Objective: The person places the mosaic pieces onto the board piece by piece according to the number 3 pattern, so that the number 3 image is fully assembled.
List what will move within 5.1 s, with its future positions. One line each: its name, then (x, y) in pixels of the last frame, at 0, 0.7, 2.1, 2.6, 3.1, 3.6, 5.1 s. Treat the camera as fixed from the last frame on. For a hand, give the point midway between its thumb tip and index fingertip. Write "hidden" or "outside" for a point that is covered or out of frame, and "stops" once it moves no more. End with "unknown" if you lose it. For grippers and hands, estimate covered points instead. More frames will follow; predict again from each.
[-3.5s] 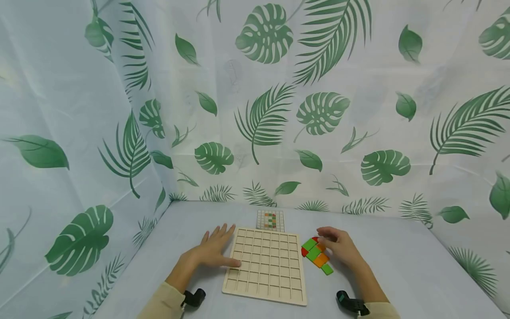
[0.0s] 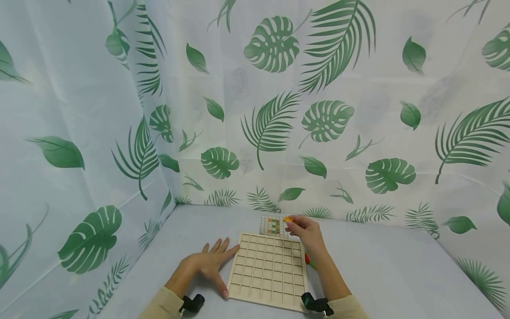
orange square tile: (288, 220) (267, 232) (261, 247) stops
right hand: (295, 219) (275, 231) (268, 246) (268, 247) (269, 247) (291, 233) (323, 240)

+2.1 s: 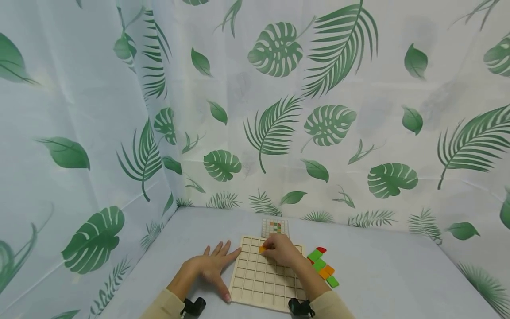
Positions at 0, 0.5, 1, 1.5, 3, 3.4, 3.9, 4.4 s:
right hand: (270, 250) (270, 250) (270, 250) (292, 236) (325, 244) (326, 248) (326, 252) (326, 255)

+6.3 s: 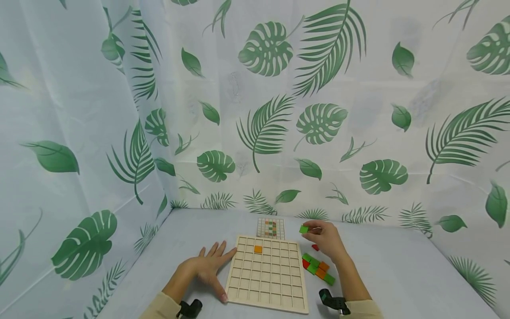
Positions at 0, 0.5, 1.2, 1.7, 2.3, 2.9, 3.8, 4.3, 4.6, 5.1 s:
green square tile: (304, 229) (294, 222) (276, 226) (273, 229) (267, 242) (269, 246) (267, 249) stops
right hand: (311, 230) (301, 222) (284, 226) (281, 229) (275, 242) (277, 245) stops

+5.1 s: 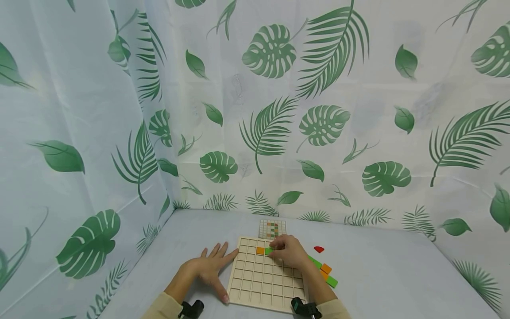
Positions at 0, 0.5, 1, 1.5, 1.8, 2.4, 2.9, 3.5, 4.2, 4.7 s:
right hand: (278, 249) (287, 237) (299, 234) (308, 233) (314, 233) (321, 236) (323, 242) (325, 248) (325, 248) (322, 241)

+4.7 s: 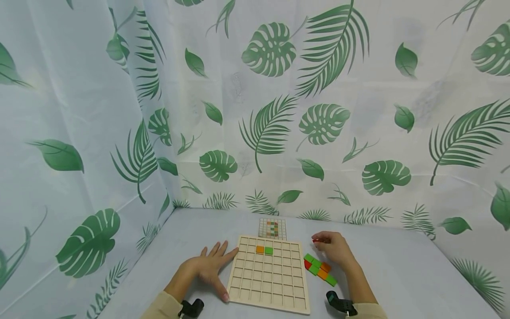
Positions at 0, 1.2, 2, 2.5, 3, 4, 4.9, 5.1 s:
red quarter-circle tile: (316, 240) (300, 236) (290, 235) (284, 237) (280, 244) (278, 250) stops
right hand: (322, 240) (306, 236) (297, 232) (292, 233) (287, 240) (284, 245) (283, 249) (283, 250)

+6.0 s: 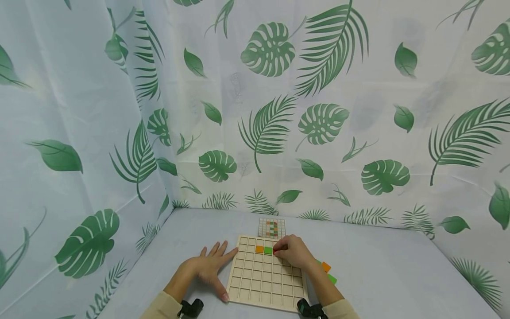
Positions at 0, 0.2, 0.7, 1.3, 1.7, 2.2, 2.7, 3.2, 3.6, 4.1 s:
right hand: (282, 251) (282, 251) (285, 242) (293, 235) (300, 235) (306, 238) (308, 241) (310, 243) (312, 249) (313, 253)

